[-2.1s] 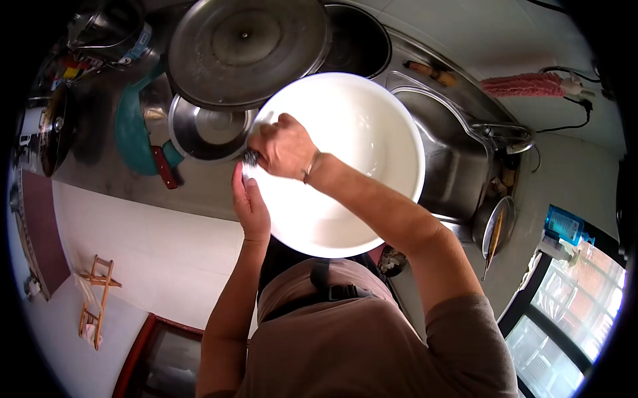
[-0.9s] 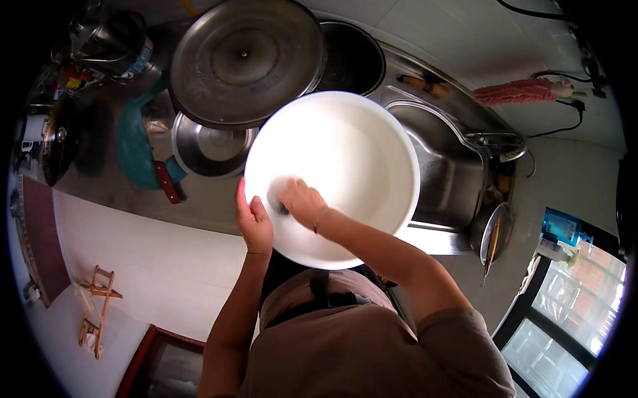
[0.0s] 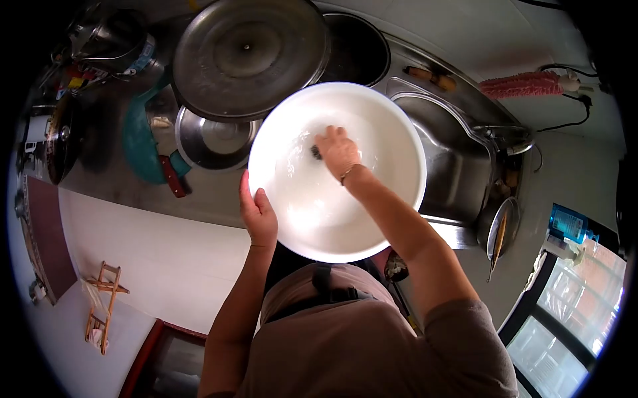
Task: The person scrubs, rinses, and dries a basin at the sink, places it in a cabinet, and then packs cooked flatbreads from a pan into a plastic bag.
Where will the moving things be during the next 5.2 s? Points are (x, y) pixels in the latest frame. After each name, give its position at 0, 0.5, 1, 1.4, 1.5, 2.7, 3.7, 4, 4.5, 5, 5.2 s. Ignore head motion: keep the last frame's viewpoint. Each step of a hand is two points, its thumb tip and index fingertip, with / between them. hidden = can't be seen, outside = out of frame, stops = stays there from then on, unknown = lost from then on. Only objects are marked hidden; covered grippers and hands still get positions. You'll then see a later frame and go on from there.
steel wool scrubber: (318, 151) (352, 132) (301, 211) (330, 125) (354, 134) (396, 167) (340, 134) (340, 202) (273, 212) (291, 99) (347, 88)
left hand: (260, 190)/(247, 171) (260, 190)/(247, 172) (260, 190)/(247, 171) (259, 190)/(247, 171) (259, 190)/(247, 171) (258, 190)/(245, 172) (256, 188)/(247, 172) (257, 188)/(246, 171) (233, 190)/(248, 171) (260, 188)/(249, 169) (260, 189)/(248, 169)
right hand: (329, 148)/(323, 143) (358, 141)/(353, 136) (312, 221)/(308, 222) (336, 135)/(333, 133) (357, 144)/(355, 142) (411, 173)/(404, 173) (345, 143)/(340, 138) (347, 211)/(342, 208) (281, 225)/(271, 209) (293, 106)/(297, 91) (347, 92)/(353, 83)

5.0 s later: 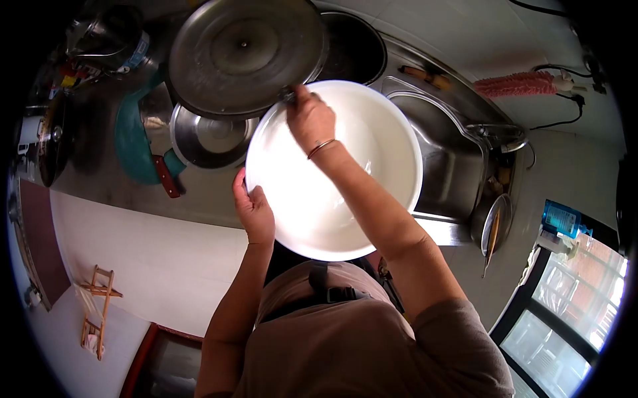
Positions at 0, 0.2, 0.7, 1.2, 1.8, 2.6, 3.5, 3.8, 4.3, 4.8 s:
steel wool scrubber: (289, 97) (346, 86) (319, 142) (306, 119) (303, 115) (296, 122) (303, 234) (288, 149) (268, 169) (334, 217)
left hand: (258, 187)/(246, 168) (258, 187)/(246, 168) (258, 188)/(245, 168) (257, 187)/(244, 167) (257, 188)/(244, 168) (258, 187)/(245, 167) (256, 185)/(245, 167) (255, 185)/(245, 167) (243, 182)/(246, 167) (262, 185)/(252, 173)
right hand: (292, 103)/(296, 89) (345, 90)/(351, 81) (330, 143)/(319, 141) (313, 130)/(322, 91) (308, 127)/(317, 92) (309, 135)/(306, 132) (316, 250)/(301, 236) (298, 164)/(288, 158) (266, 169)/(269, 156) (345, 233)/(338, 231)

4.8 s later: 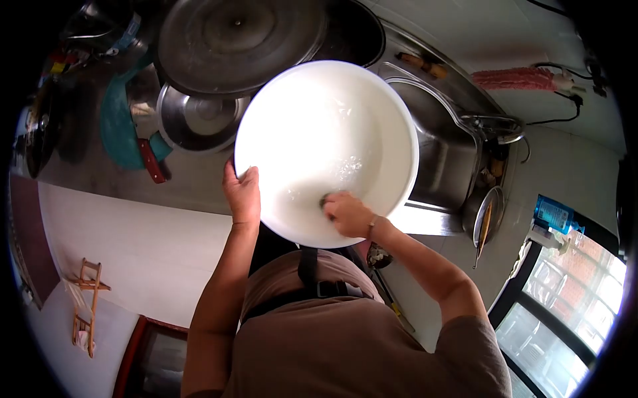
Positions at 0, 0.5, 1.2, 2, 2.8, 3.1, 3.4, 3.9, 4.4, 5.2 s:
white plastic basin: (326, 154) (331, 153) (330, 154) (331, 154) (331, 154) (332, 153) (332, 152) (331, 153) (326, 154) (353, 155)
steel wool scrubber: (326, 203) (327, 108) (344, 130) (331, 168) (357, 94) (364, 197) (264, 151) (349, 172) (345, 109) (414, 181)
left hand: (252, 167)/(241, 155) (256, 168)/(253, 158) (255, 166)/(252, 159) (257, 168)/(253, 159) (257, 167)/(251, 155) (252, 160)/(251, 158) (252, 159)/(251, 156) (254, 163)/(250, 156) (261, 173)/(257, 166) (267, 180)/(254, 161)
right hand: (337, 219)/(330, 218) (335, 125)/(329, 119) (344, 151)/(340, 141) (327, 187)/(327, 183) (364, 111)/(361, 110) (371, 209)/(370, 206) (266, 175)/(265, 171) (345, 197)/(343, 189) (342, 132)/(336, 121) (416, 189)/(409, 180)

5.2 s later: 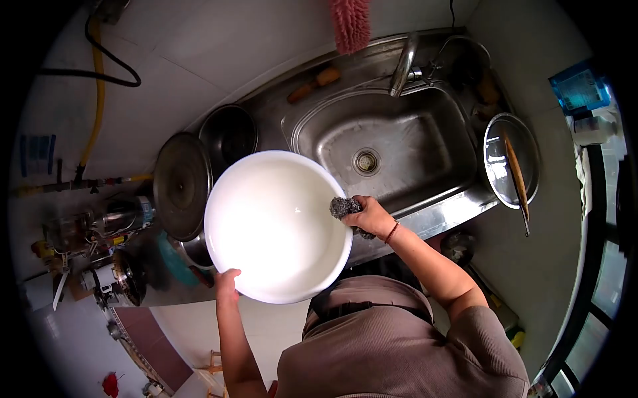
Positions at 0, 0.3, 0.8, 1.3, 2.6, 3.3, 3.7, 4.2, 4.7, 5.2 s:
white plastic basin: (278, 227) (278, 215) (289, 195) (303, 179) (349, 151) (360, 126) (361, 128) (359, 138) (370, 144) (370, 137)
steel wool scrubber: (346, 210) (356, 207) (358, 210) (348, 212) (409, 118) (421, 91) (423, 91) (421, 97) (426, 97) (426, 92)
left hand: (238, 271)/(234, 261) (219, 253)/(217, 245) (219, 204)/(214, 200) (255, 170)/(246, 163) (297, 198)/(292, 192) (330, 176)/(326, 173) (332, 177)/(326, 170) (327, 182)/(318, 174) (338, 188)/(330, 181) (338, 179)/(331, 174)
right hand: (345, 220)/(347, 210) (353, 213)/(350, 205) (357, 214)/(353, 208) (346, 214)/(342, 212) (413, 123)/(412, 122) (422, 92)/(412, 87) (424, 95)/(414, 91) (418, 105)/(419, 95) (426, 106)/(429, 90) (427, 98)/(432, 78)

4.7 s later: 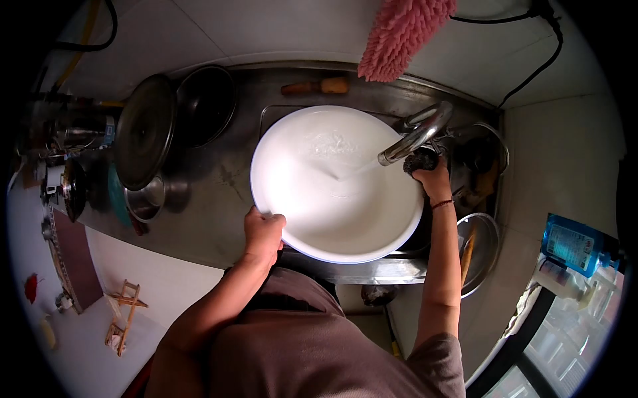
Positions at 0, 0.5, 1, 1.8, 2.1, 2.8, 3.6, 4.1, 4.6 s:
white plastic basin: (337, 184) (340, 178) (330, 172) (258, 195) (211, 220) (199, 227) (194, 227) stops
steel wool scrubber: (422, 160) (424, 156) (428, 157) (367, 202) (302, 239) (262, 274) (197, 184) (176, 217) (155, 234)
left hand: (282, 219)/(279, 207) (286, 212)/(282, 201) (277, 203)/(276, 193) (195, 219)/(199, 205) (164, 234)/(167, 220) (159, 221)/(164, 210) (171, 258)/(173, 248) (167, 245)/(170, 237) (149, 236)/(166, 231)
right hand: (415, 170)/(429, 155) (421, 165)/(439, 146) (417, 163)/(435, 147) (360, 212)/(368, 199) (295, 246)/(305, 234) (257, 282)/(266, 275) (202, 193)/(200, 188) (182, 229)/(180, 226) (164, 246)/(156, 242)

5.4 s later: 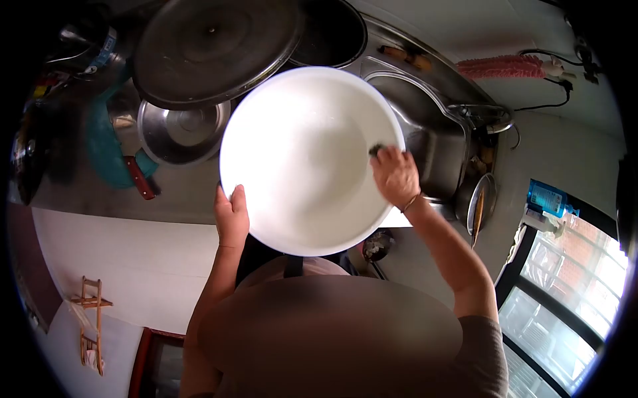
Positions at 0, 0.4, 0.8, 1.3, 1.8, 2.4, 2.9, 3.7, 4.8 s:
white plastic basin: (312, 161) (313, 161) (312, 161) (314, 161) (315, 161) (316, 160) (315, 161) (311, 160) (343, 161)
steel wool scrubber: (377, 152) (252, 156) (367, 154) (266, 127) (273, 160) (307, 109) (247, 174) (419, 146) (467, 91)
left hand: (238, 186)/(232, 179) (237, 186)/(230, 179) (238, 185)/(233, 179) (239, 186)/(234, 179) (237, 186)/(232, 179) (238, 185)/(231, 175) (236, 185)/(231, 178) (244, 193)/(241, 182) (270, 209)/(254, 191)
right hand: (378, 171)/(377, 164) (261, 173)/(257, 169) (375, 172)/(374, 171) (274, 145)/(269, 141) (285, 178)/(278, 172) (312, 134)/(305, 123) (258, 195)/(248, 189) (425, 161)/(419, 152) (402, 182)/(385, 164)

